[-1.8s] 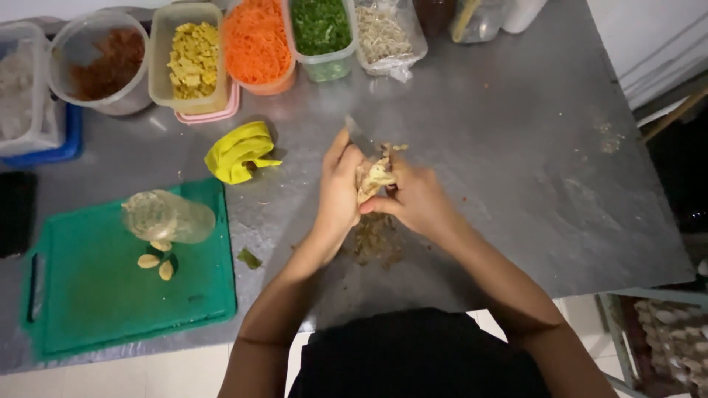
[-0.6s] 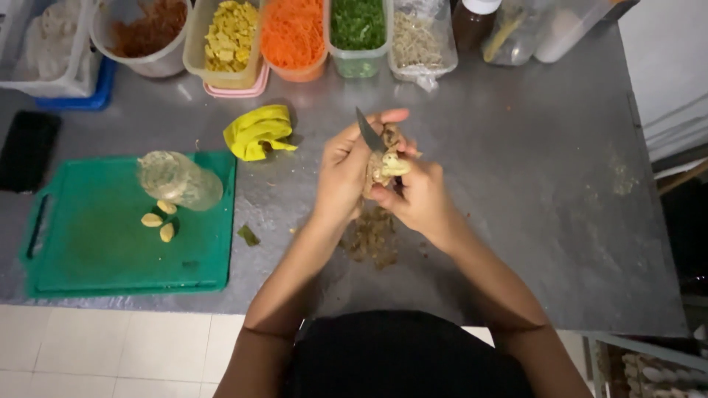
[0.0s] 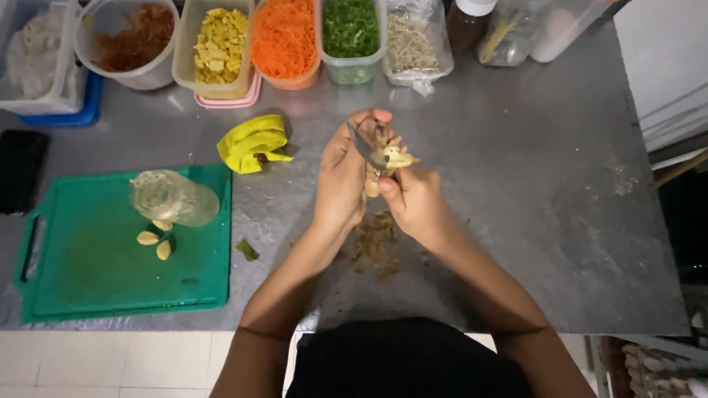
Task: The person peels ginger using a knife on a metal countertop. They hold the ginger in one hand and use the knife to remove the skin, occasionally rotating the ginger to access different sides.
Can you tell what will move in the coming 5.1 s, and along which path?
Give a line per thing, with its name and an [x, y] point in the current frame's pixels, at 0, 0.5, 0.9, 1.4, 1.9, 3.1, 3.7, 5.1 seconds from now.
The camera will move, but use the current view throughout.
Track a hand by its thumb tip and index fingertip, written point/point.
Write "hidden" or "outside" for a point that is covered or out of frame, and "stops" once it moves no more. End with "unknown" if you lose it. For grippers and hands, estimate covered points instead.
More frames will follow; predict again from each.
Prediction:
partly peeled ginger root: [376, 166] [350, 167] [374, 193] [368, 171] [353, 170] [381, 174] [334, 163] [241, 161]
black-handled knife: [376, 159] [379, 164] [383, 172] [363, 194] [406, 174] [367, 186] [381, 200] [481, 61]
curled strip of ginger peel: hidden [403, 163] [410, 168] [411, 174] hidden [471, 87] [471, 87] [467, 97]
left hand: [366, 122]/[385, 119] [349, 120]/[365, 115] [374, 140]/[390, 140] [349, 134]/[359, 128] [337, 129]/[360, 123] [371, 130]/[382, 130] [323, 119]/[340, 114] [208, 120]/[226, 113]
right hand: [385, 181]/[389, 181] [375, 206]/[380, 218] [358, 231]/[387, 176] [363, 211]/[388, 192] [416, 180]/[409, 190] [363, 211]/[385, 181] [394, 202]/[409, 220] [472, 90]/[477, 78]

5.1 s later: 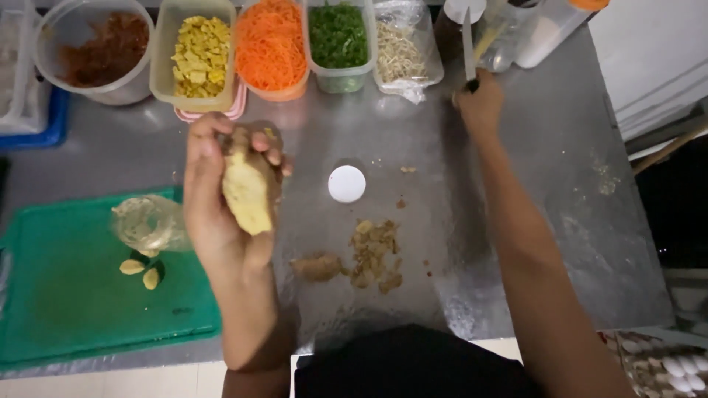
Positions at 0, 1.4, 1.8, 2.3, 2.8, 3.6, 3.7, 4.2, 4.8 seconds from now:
partly peeled ginger root: [250, 186] [369, 168] [338, 189] [357, 204] [354, 196] [347, 175] [350, 183] [357, 177] [390, 176]
black-handled knife: [470, 64] [435, 167] [362, 180] [366, 190] [358, 194] [379, 180] [363, 179] [346, 197] [440, 156]
left hand: [215, 144]/[231, 134] [345, 175]/[359, 129] [325, 140]/[351, 146] [340, 154]/[367, 164] [324, 152]/[355, 159] [326, 137]/[350, 139] [336, 145]/[362, 142] [338, 141]/[358, 148] [389, 180]/[382, 142]
right hand: [463, 93]/[466, 81] [411, 171]/[407, 164] [378, 208]/[376, 218] [341, 246]/[376, 192] [341, 238]/[363, 208] [378, 195]/[376, 224] [350, 225]/[365, 188] [347, 227]/[373, 196] [423, 188]/[421, 167]

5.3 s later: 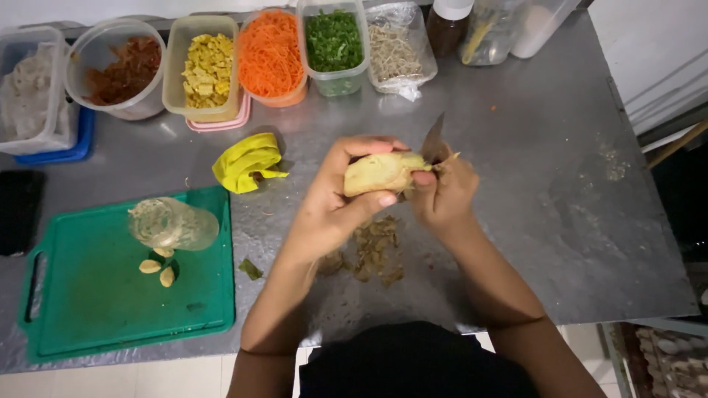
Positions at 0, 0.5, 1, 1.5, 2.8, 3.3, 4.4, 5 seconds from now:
partly peeled ginger root: [384, 172] [389, 164] [385, 165] [349, 146] [371, 189] [365, 184] [366, 184] [358, 177]
black-handled knife: [430, 150] [427, 127] [404, 136] [413, 145] [392, 152] [387, 156] [370, 154] [359, 156]
left hand: [400, 200]/[392, 147] [391, 184]/[391, 133] [385, 180]/[381, 133] [348, 154]/[344, 103] [380, 196]/[366, 160] [380, 197]/[372, 153] [369, 153]/[403, 133] [353, 152]/[379, 131]
right hand: [423, 179]/[420, 165] [394, 193]/[427, 137] [409, 166]/[417, 161] [443, 177]/[423, 150] [374, 213]/[410, 178] [373, 206]/[398, 171] [341, 209]/[376, 171] [348, 213]/[377, 161]

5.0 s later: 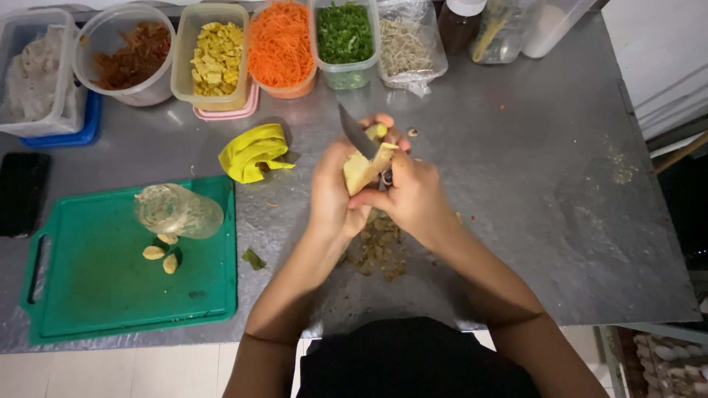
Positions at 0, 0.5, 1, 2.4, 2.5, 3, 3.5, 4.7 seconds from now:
partly peeled ginger root: [365, 166] [364, 143] [362, 157] [369, 173] [367, 170] [374, 173] [371, 168] [354, 144]
black-handled knife: [366, 146] [344, 169] [376, 140] [373, 160] [370, 157] [394, 148] [382, 136] [357, 167]
left hand: [361, 140]/[388, 120] [346, 126]/[365, 107] [357, 125]/[374, 99] [363, 131]/[392, 131] [359, 129]/[390, 131] [368, 136]/[401, 143] [368, 124]/[394, 111] [322, 118]/[346, 104]
right hand: [352, 203]/[383, 153] [355, 188]/[378, 178] [350, 191]/[378, 162] [343, 206]/[371, 160] [351, 203]/[379, 147] [357, 209]/[408, 123] [353, 213]/[394, 129] [369, 181]/[388, 201]

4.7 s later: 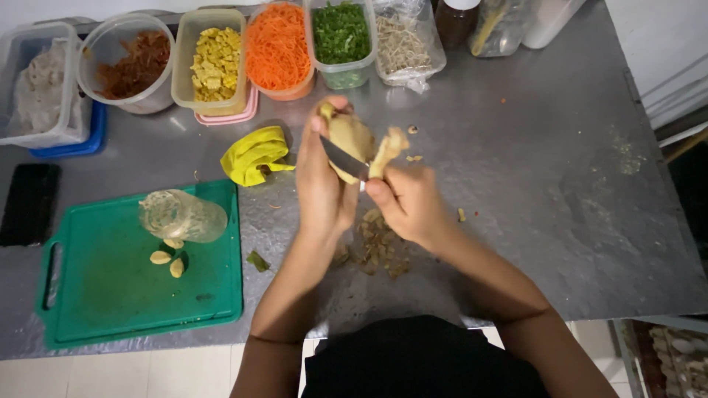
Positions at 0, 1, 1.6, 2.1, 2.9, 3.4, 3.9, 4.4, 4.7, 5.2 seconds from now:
partly peeled ginger root: [348, 144] [363, 171] [378, 142] [358, 181] [360, 176] [366, 179] [368, 178] [361, 173] [366, 173] [377, 149]
black-handled knife: [354, 167] [389, 128] [440, 119] [371, 160] [380, 140] [392, 156] [384, 138] [380, 142] [383, 131] [396, 112]
left hand: [315, 119]/[339, 104] [367, 141]/[361, 133] [384, 143]/[376, 115] [349, 145]/[362, 141] [359, 165]/[356, 149] [385, 207]/[371, 147] [351, 201]/[370, 149] [380, 210]/[377, 136] [386, 190]/[372, 134] [403, 157]/[379, 111]
right hand: [366, 180]/[386, 200] [374, 191]/[396, 153] [420, 122]/[416, 127] [368, 218]/[387, 156] [388, 172]/[381, 197] [395, 186]/[387, 172] [394, 170]/[395, 159] [393, 162]/[405, 197] [399, 149]/[402, 195] [406, 126]/[396, 170]

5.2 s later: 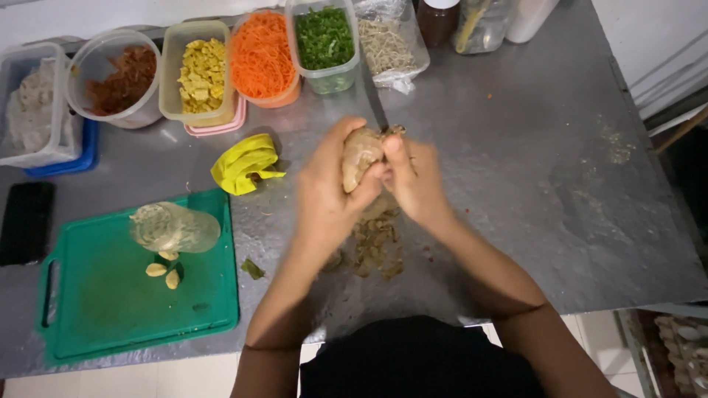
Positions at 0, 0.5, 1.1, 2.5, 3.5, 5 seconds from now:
partly peeled ginger root: [363, 157] [376, 157] [320, 195] hidden [354, 194] [364, 179]
black-handled knife: [381, 119] [379, 120] [409, 151] [387, 138] [369, 157] [382, 140]
left hand: [387, 165]/[362, 121] [361, 140]/[389, 148] [330, 217]/[332, 174] [292, 210]/[301, 191] [349, 207]/[350, 184] [348, 166]/[361, 150]
right hand: [391, 132]/[385, 176] [386, 148]/[404, 149] [385, 169]/[400, 142] [396, 161]/[385, 151] [361, 195]/[350, 152] [347, 212]/[390, 165]

